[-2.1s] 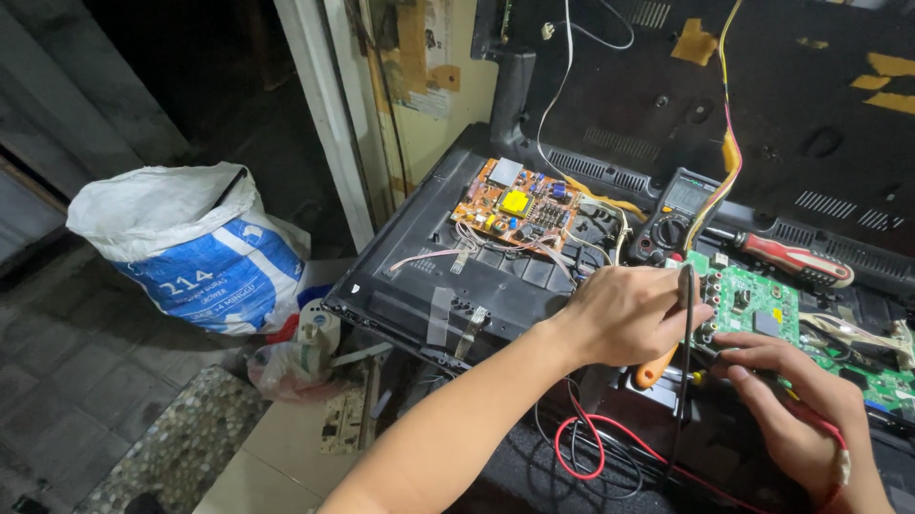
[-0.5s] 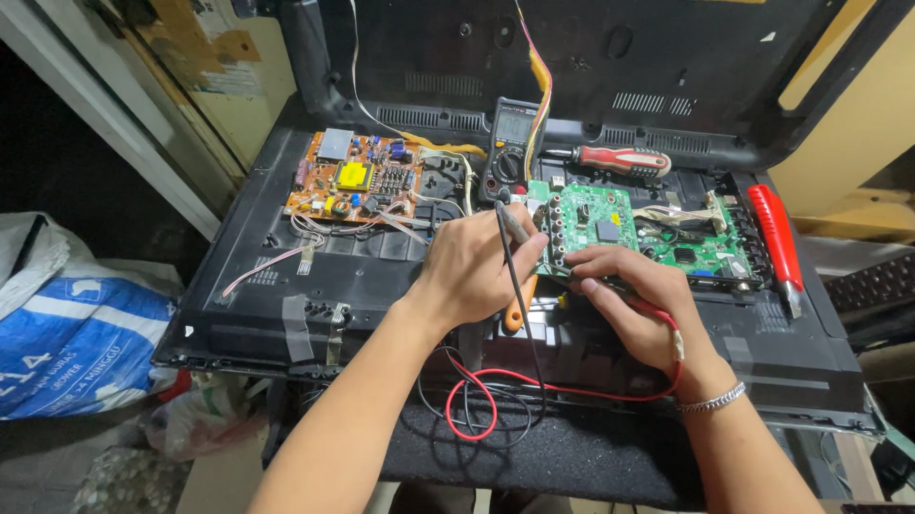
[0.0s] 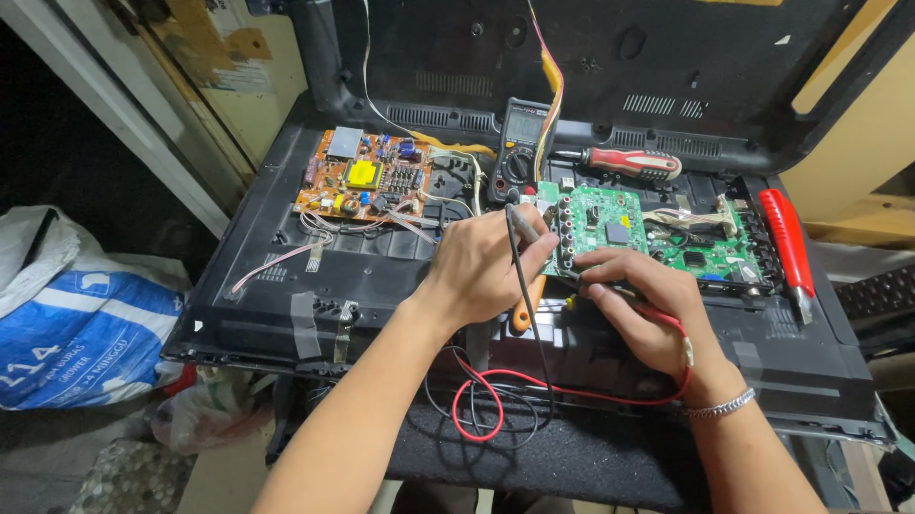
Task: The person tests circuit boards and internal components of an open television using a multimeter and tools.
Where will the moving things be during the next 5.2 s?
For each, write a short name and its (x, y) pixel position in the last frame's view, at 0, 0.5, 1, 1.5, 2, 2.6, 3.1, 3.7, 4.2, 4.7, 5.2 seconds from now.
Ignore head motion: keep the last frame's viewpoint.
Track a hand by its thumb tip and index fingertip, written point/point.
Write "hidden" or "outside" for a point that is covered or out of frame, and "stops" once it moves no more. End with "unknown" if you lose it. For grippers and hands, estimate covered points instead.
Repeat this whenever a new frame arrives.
grey multimeter probe with red lead: (623, 293) (629, 297) (625, 294) (630, 293) (631, 292) (633, 292) (634, 276) (647, 246) (645, 252) (632, 259) (630, 269)
left hand: (551, 240)/(537, 241) (554, 242)/(543, 240) (550, 239)/(533, 233) (554, 241)/(537, 231) (557, 241)/(538, 234) (554, 240)/(538, 233) (556, 240)/(538, 233) (556, 242)/(534, 238) (545, 224)/(535, 219) (551, 229)/(538, 225) (546, 223)/(532, 227)
right hand: (595, 290)/(593, 278) (597, 289)/(592, 281) (595, 288)/(586, 277) (599, 287)/(591, 278) (601, 287)/(593, 278) (601, 287)/(592, 275) (616, 271)/(607, 252) (631, 242)/(636, 232) (625, 250)/(630, 233) (617, 257)/(618, 247) (606, 267)/(609, 251)

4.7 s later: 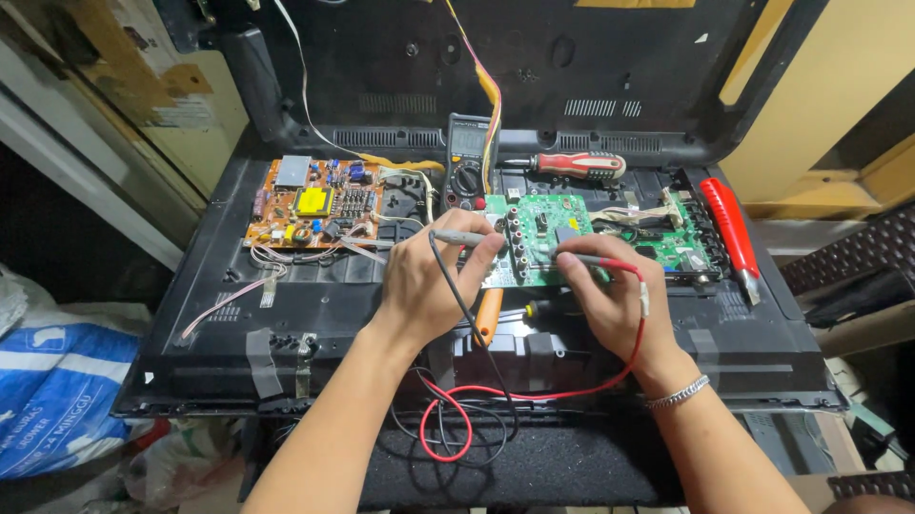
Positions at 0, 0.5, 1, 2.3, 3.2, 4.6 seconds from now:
grey multimeter probe with red lead: (580, 258) (578, 269) (559, 295) (561, 288) (560, 282) (579, 266)
right hand: (567, 258)/(566, 248) (556, 269)/(557, 253) (527, 298)/(520, 271) (535, 292)/(525, 269) (537, 284)/(527, 260) (564, 268)/(560, 252)

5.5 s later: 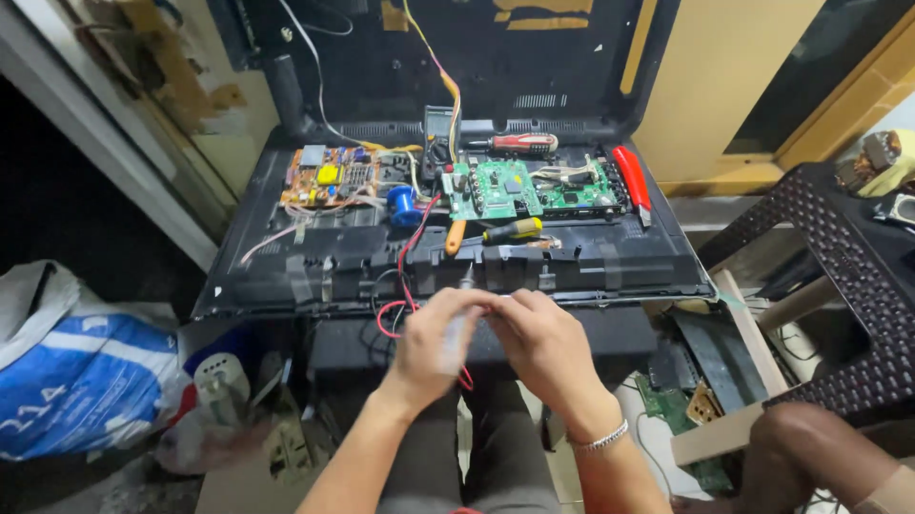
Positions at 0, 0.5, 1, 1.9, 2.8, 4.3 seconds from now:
grey multimeter probe with black lead: (452, 343) (318, 323) (332, 321) (270, 182) (237, 202) (248, 208)
grey multimeter probe with red lead: (466, 283) (365, 264) (366, 270) (482, 187) (510, 159) (316, 174)
left hand: (482, 321)/(494, 300) (324, 290)/(332, 283) (338, 293)/(339, 285) (287, 138)/(297, 113) (259, 185)/(259, 187) (267, 193)/(266, 193)

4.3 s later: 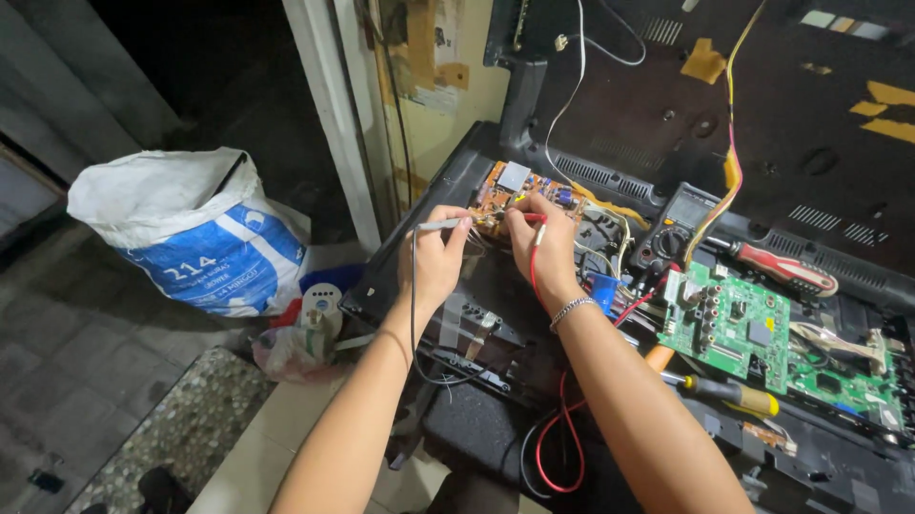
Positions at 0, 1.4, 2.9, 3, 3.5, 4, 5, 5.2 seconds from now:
grey multimeter probe with black lead: (440, 224) (438, 225) (453, 220) (458, 221) (455, 222) (461, 202) (439, 186) (507, 174)
grey multimeter probe with red lead: (523, 216) (522, 217) (511, 214) (510, 213) (503, 214) (507, 212) (493, 204) (535, 192)
left hand: (467, 218)/(464, 215) (467, 220)/(463, 217) (451, 227)/(456, 212) (459, 224)/(456, 216) (465, 230)/(454, 219) (470, 206)/(457, 190) (455, 187)/(454, 195) (530, 169)/(530, 175)
right hand: (512, 210)/(511, 214) (512, 211)/(512, 216) (510, 210)/(513, 210) (511, 210)/(512, 210) (508, 210)/(508, 210) (506, 210)/(505, 210) (507, 219)/(505, 204) (555, 233)/(544, 191)

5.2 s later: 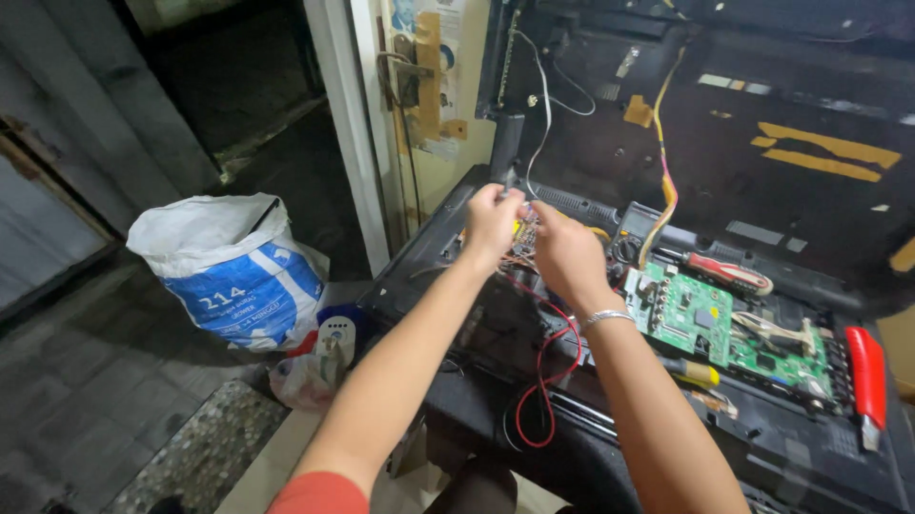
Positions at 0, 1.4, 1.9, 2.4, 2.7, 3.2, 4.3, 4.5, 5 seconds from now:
grey multimeter probe with black lead: (502, 197) (597, 255) stops
grey multimeter probe with red lead: (526, 217) (496, 236) stops
red utility knife: (866, 380) (865, 359) (824, 331) (773, 296) (682, 287) (783, 286) (746, 272) (746, 278) (754, 278)
left hand: (520, 193)/(520, 198) (671, 254)/(673, 249) (680, 270)/(676, 270) (668, 247)/(662, 252) (668, 248)/(660, 251) (707, 249)/(703, 253) (697, 254)/(703, 261) stops
right hand: (540, 240)/(530, 208) (856, 367)/outside unknown

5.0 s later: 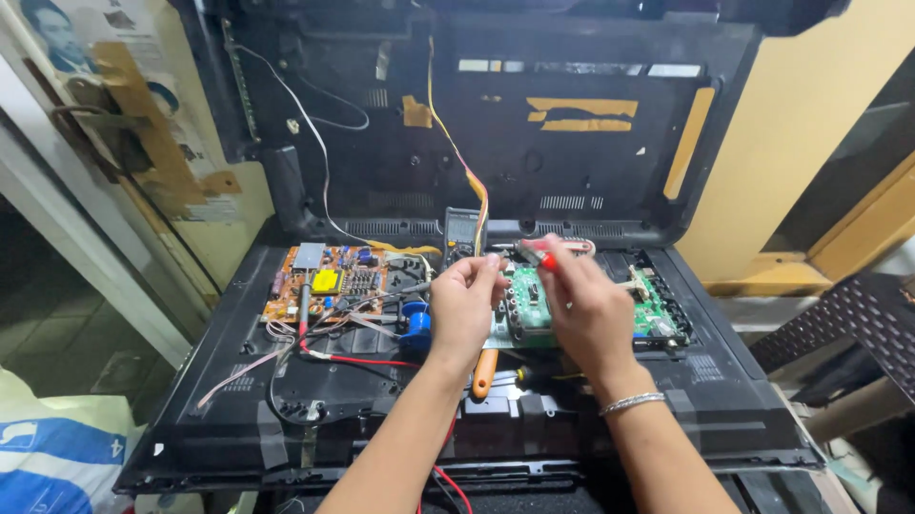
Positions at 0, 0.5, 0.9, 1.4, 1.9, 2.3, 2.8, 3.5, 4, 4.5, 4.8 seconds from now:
red utility knife: (550, 264) (550, 252) (527, 270) (531, 268) (538, 261) (533, 270) (532, 267) (555, 261) (551, 269) (552, 282) (562, 284)
left hand: (494, 257)/(505, 264) (491, 257)/(504, 267) (487, 259)/(500, 272) (488, 258)/(501, 271) (486, 258)/(500, 270) (490, 258)/(504, 270) (488, 255)/(503, 270) (493, 257)/(501, 265) (522, 265)/(529, 266) (523, 272)/(530, 280) (526, 272)/(529, 272)
right hand: (543, 268)/(549, 234) (540, 263)/(544, 228) (526, 277)/(525, 246) (524, 277)/(524, 243) (530, 274)/(533, 241) (531, 275)/(534, 243) (528, 277)/(528, 243) (543, 268)/(551, 239) (539, 274)/(549, 242) (532, 284)/(545, 246) (539, 284)/(550, 248)

